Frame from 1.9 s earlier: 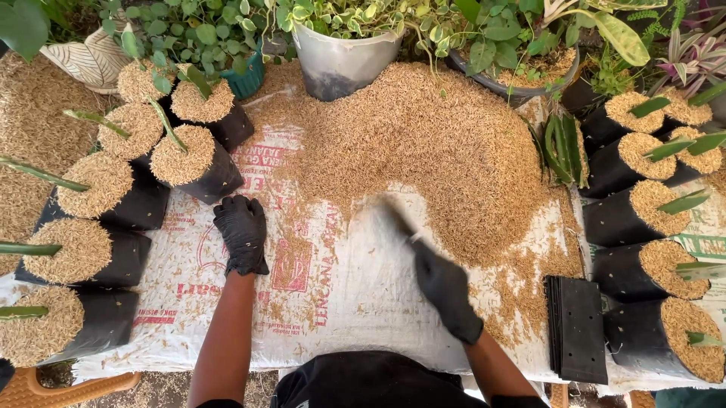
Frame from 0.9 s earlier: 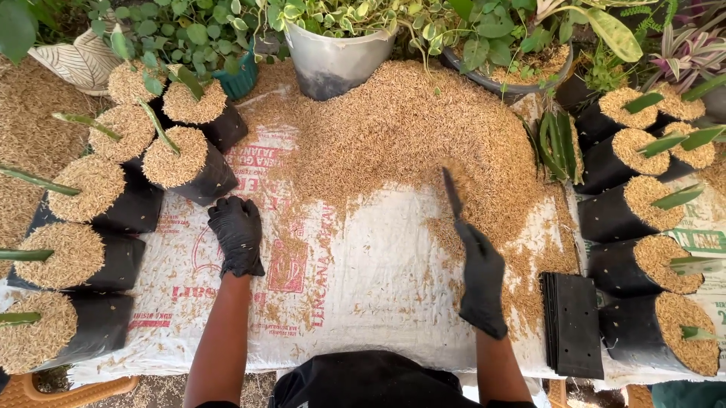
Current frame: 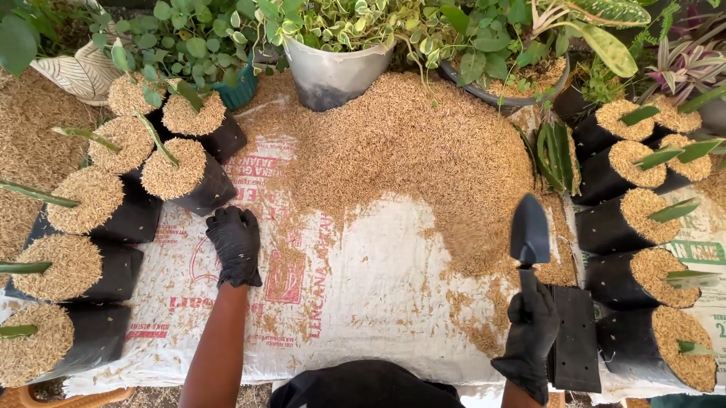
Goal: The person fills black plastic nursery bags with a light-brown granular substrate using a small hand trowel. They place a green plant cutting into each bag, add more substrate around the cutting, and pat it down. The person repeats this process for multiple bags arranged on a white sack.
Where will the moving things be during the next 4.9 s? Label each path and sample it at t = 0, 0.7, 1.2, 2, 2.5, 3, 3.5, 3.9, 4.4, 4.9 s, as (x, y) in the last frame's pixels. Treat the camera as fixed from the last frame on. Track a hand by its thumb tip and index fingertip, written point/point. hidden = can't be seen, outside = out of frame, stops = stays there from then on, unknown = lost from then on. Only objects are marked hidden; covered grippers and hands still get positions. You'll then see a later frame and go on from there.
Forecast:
small black hand trowel: (529, 247) (552, 244) (547, 248) (532, 265) stops
black plastic nursery bag: (575, 339) (575, 339) (575, 339) (579, 348) (486, 211) (429, 218) (432, 194) (426, 194) (413, 187) (415, 184)
left hand: (243, 211)/(240, 220) (247, 213)/(241, 220) (243, 210)/(238, 215) (242, 212)/(240, 218) (397, 217)/(407, 201) (407, 210)/(419, 198) (408, 203)/(426, 174) (411, 202)/(424, 174) (396, 191)/(399, 168) (405, 192)/(408, 171)
right hand: (524, 286)/(524, 274) (548, 272)/(552, 254) (539, 278)/(546, 256) (570, 295)/(567, 292) (507, 209)/(508, 205) (463, 204)/(463, 199) (421, 220)/(408, 210) (437, 197)/(437, 208) (446, 193)/(449, 198) (411, 198)/(417, 198)

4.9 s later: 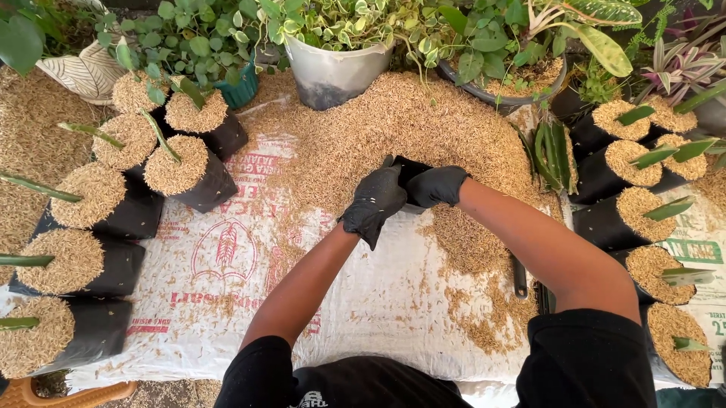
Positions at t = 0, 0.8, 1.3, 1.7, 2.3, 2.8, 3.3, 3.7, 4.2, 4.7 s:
small black hand trowel: (518, 272) (518, 272) (526, 245) (537, 241) (531, 209) (443, 171) (432, 150) (435, 146) (431, 144) (436, 140)
left hand: (402, 191)/(406, 170) (398, 199)/(418, 171) (400, 191)/(417, 161) (401, 189)/(411, 161) (397, 193)/(408, 163) (396, 191)/(409, 165) (395, 191)/(409, 165) (395, 194)/(406, 164) (391, 190)/(406, 164) (394, 189)/(411, 169)
right hand: (410, 197)/(416, 197) (430, 189)/(420, 177) (504, 268)/(534, 257) (542, 270)/(550, 259) (562, 231)/(580, 232) (464, 167)/(475, 167) (454, 157)/(464, 154) (451, 160)/(459, 157) (437, 151)/(444, 151) (437, 149)/(446, 148)

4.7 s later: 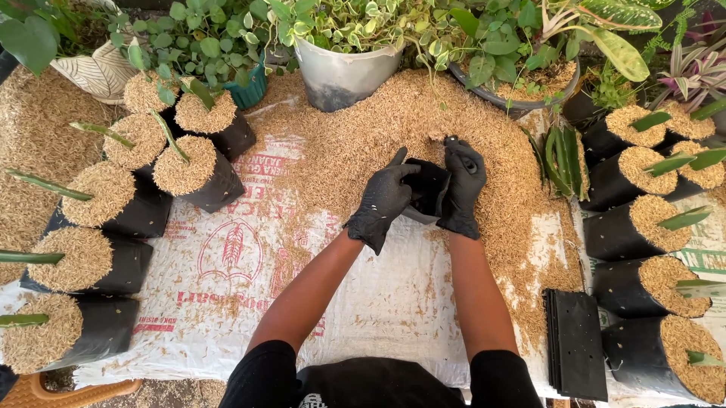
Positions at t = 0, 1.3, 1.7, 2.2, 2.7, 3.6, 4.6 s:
small black hand trowel: (449, 142) (441, 182) (441, 189) (442, 108) (432, 89) (431, 100) (522, 135)
left hand: (402, 189)/(421, 170) (413, 192)/(420, 159) (406, 195)/(417, 159) (388, 196)/(384, 169) (418, 229)/(386, 172) (423, 225)/(396, 169) (416, 221)/(392, 175)
right hand: (447, 151)/(456, 149) (461, 180)/(466, 170) (458, 183)/(458, 178) (461, 131)/(455, 114) (439, 119)/(431, 113) (450, 122)/(445, 126) (561, 143)/(569, 138)

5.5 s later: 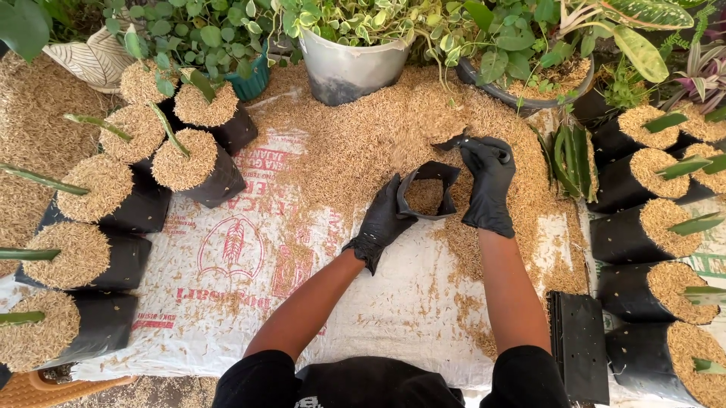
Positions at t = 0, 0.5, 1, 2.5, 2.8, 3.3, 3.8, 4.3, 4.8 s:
small black hand trowel: (456, 142) (450, 139) (459, 136) (482, 187) (470, 200) (459, 183) (468, 179) (477, 189) (512, 205)
black plastic nursery bag: (428, 192) (428, 192) (428, 191) (426, 195) (428, 198) (431, 206) (431, 206) (429, 196) (432, 197)
left hand: (416, 222)/(400, 172) (418, 223)/(401, 173) (419, 224)/(401, 173) (382, 173)/(398, 166) (416, 176)/(402, 157) (402, 179)/(419, 154) (419, 203)/(426, 182) (420, 191)/(409, 186) (401, 201)/(412, 188)
right hand: (470, 139)/(482, 140) (457, 135)/(467, 136) (481, 146)/(490, 142) (513, 193)/(523, 188) (484, 203)/(489, 198) (494, 189)/(498, 181) (509, 183)/(511, 177) (504, 197)/(509, 190) (555, 215)/(564, 214)

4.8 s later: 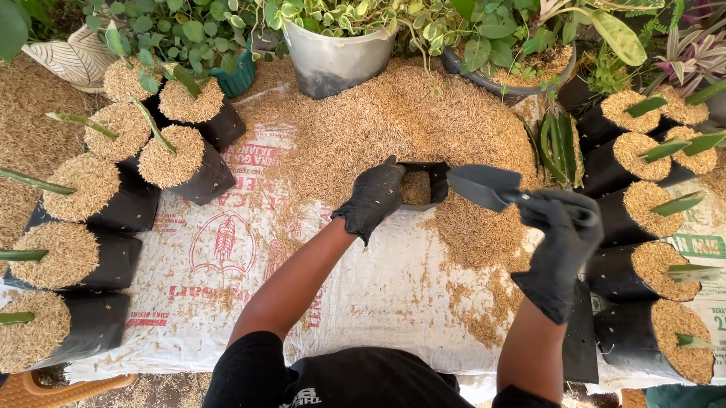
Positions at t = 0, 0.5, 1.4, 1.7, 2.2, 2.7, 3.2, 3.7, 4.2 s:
small black hand trowel: (497, 189) (494, 257) (489, 166) (495, 163) (473, 179) (436, 183) (439, 180) (481, 187) (474, 234)
left hand: (391, 191)/(401, 178) (394, 186)/(414, 168) (441, 196)/(442, 179) (405, 176)/(411, 163) (401, 194)/(412, 163) (399, 189)/(411, 155) (397, 192)/(410, 154) (409, 184)/(408, 142) (387, 217)/(384, 172)
right hand: (539, 197)/(547, 196) (546, 252)/(540, 254) (538, 166)/(537, 165) (550, 169)/(545, 169) (538, 186)/(534, 188) (465, 171)/(470, 173) (441, 173)/(451, 169) (547, 183)/(555, 188) (527, 234)/(527, 241)

